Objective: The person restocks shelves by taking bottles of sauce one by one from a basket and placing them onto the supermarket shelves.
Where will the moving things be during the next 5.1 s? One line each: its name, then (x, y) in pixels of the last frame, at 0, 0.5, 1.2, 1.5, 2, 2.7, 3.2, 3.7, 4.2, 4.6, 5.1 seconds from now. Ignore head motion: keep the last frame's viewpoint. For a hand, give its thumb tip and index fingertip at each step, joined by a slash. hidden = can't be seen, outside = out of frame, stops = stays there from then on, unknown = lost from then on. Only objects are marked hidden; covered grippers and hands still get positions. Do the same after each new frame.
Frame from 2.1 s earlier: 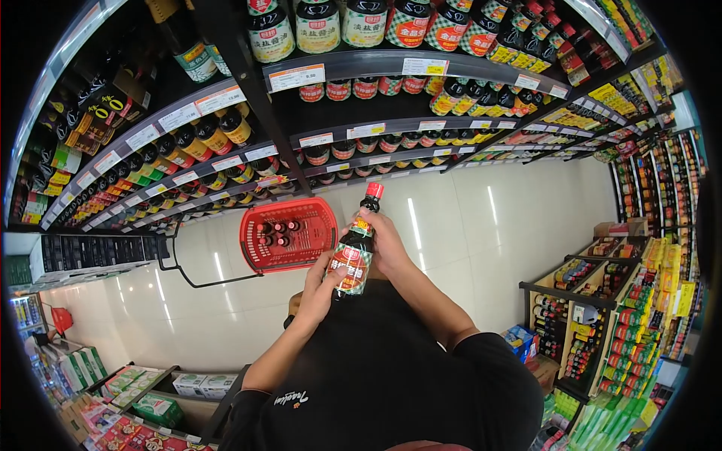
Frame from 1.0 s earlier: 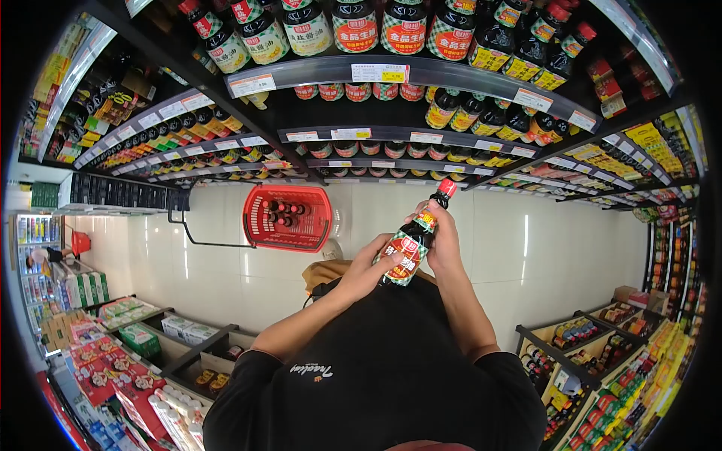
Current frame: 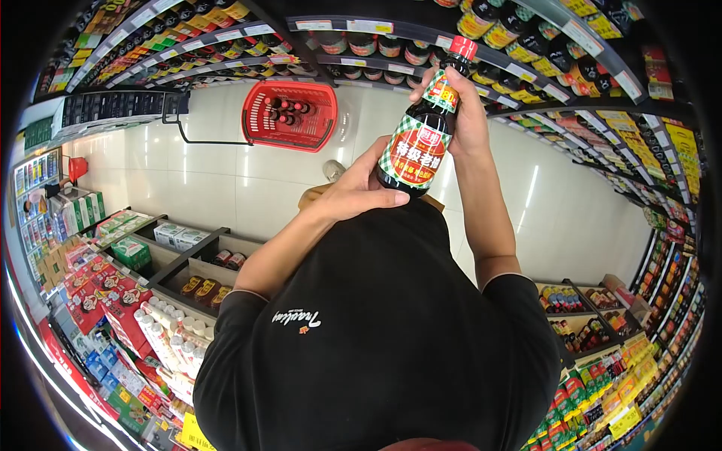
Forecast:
dark soy sauce bottle with red cap and dark red label: (423, 133) (311, 135) (198, 174) (191, 174) (200, 161) (243, 135) (268, 55) (279, 0) outside outside outside
left hand: (408, 198)/(408, 141) (301, 201)/(310, 140) (210, 226)/(211, 176) (204, 225)/(207, 175) (200, 207)/(212, 165) (236, 169)/(245, 145) (250, 127)/(257, 119) (264, 114)/(272, 108) (269, 134)/(278, 132) (271, 152)/(278, 151) (270, 185)/(275, 185)
right hand: (450, 72)/(428, 81) (328, 62)/(309, 79) (179, 127)/(183, 139) (171, 123)/(176, 141) (193, 107)/(193, 127) (245, 89)/(249, 97) (271, 58)/(259, 44) (272, 6)/outside outside outside (280, 4)/outside

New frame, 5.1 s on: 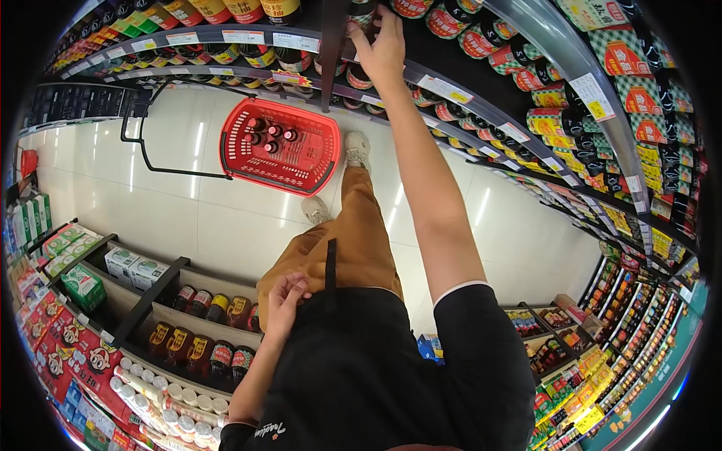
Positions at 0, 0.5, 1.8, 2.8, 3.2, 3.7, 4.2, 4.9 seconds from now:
dark soy sauce bottle with red cap and dark red label: (362, 14) (380, 9) outside outside outside (373, 11) (364, 30) (364, 30)
left hand: (301, 282)/(303, 276) (294, 293)/(297, 286) (292, 288)/(295, 284) (278, 283)/(283, 280) (281, 287)/(284, 283) (285, 291)/(289, 285) (321, 292)/(324, 287) (283, 290)/(276, 279)
right hand: (357, 21)/(384, 2) outside outside outside outside outside (393, 195)/(385, 195) (344, 251)/(350, 248)

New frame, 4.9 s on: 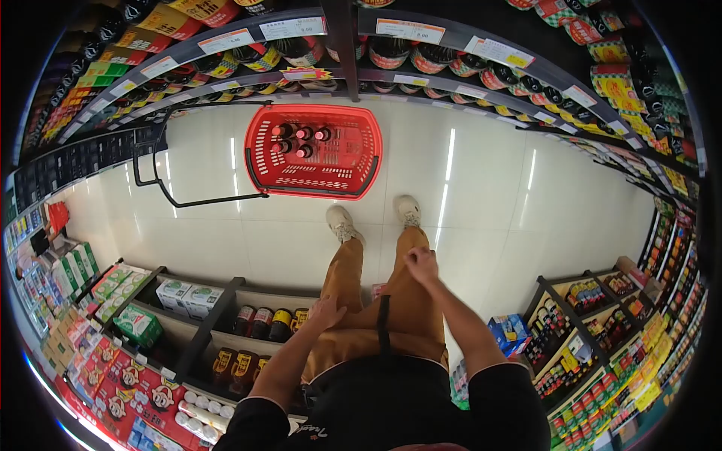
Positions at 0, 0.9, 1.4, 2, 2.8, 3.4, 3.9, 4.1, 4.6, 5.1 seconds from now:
soy sauce bottle with red cap and green checked orange label: (282, 147) (282, 147) (282, 147) (282, 147) (289, 147) (288, 158) (280, 165) (273, 172) (264, 312) (201, 399)
left hand: (345, 309)/(336, 297) (302, 196)/(298, 188) (281, 179)/(269, 160) (294, 174)/(280, 160) (290, 153)/(276, 144) (286, 162)/(282, 162) (276, 170)/(271, 166) (265, 185)/(257, 182) (234, 337)/(227, 327) (129, 391)/(152, 376)
right hand: (407, 256)/(414, 250) (366, 257)/(371, 255) (368, 254)/(371, 254) (383, 257)/(385, 259) (382, 251)/(384, 252) (382, 250)/(384, 251) (369, 251)/(372, 252) (360, 254)/(363, 255) (282, 319)/(292, 276) (220, 405)/(210, 372)

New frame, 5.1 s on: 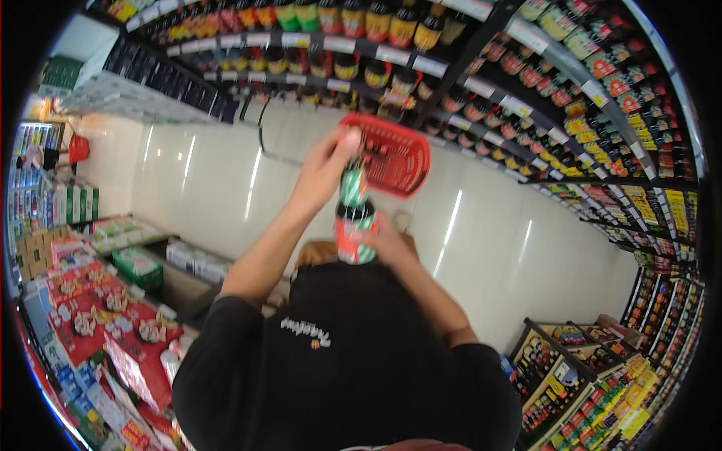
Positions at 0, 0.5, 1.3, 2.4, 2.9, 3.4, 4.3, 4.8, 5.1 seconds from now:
soy sauce bottle with red cap and green checked orange label: (354, 209) (356, 205) (398, 157) (527, 103) (507, 68) (496, 63) stops
left hand: (353, 136)/(361, 150) (335, 116)/(369, 142) (411, 78)/(425, 99) (524, 134)/(509, 103) (459, 183)/(443, 172) (461, 171)/(448, 162) (461, 174)/(451, 164) (450, 183)/(439, 174) (434, 189)/(425, 179)
right hand: (351, 235)/(345, 212) (385, 227)/(337, 211) (444, 162)/(398, 152) (522, 107)/(533, 92) (501, 73)/(512, 62) (493, 65)/(503, 51) (500, 59)/(502, 53) (508, 62)/(515, 55) (471, 179)/(474, 175)

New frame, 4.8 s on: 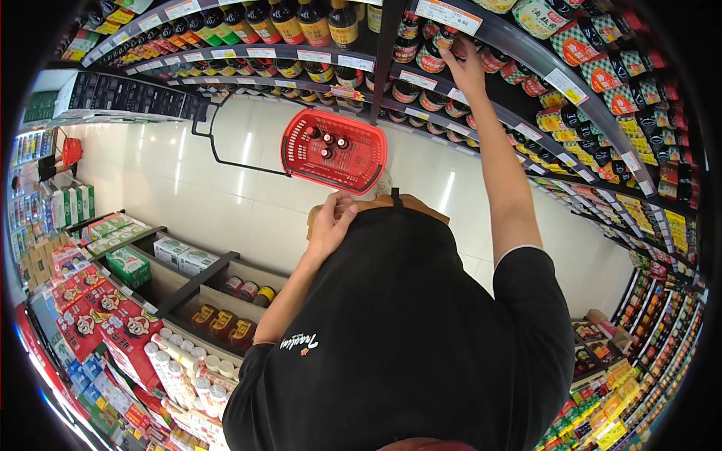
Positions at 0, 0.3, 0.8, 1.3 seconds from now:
left hand: (354, 207)/(348, 194) (336, 214)/(332, 200) (293, 222)/(283, 215) (293, 240)/(287, 241)
right hand: (443, 50)/(459, 38) (421, 180)/(429, 173) (403, 253)/(407, 255) (367, 220)/(372, 213)

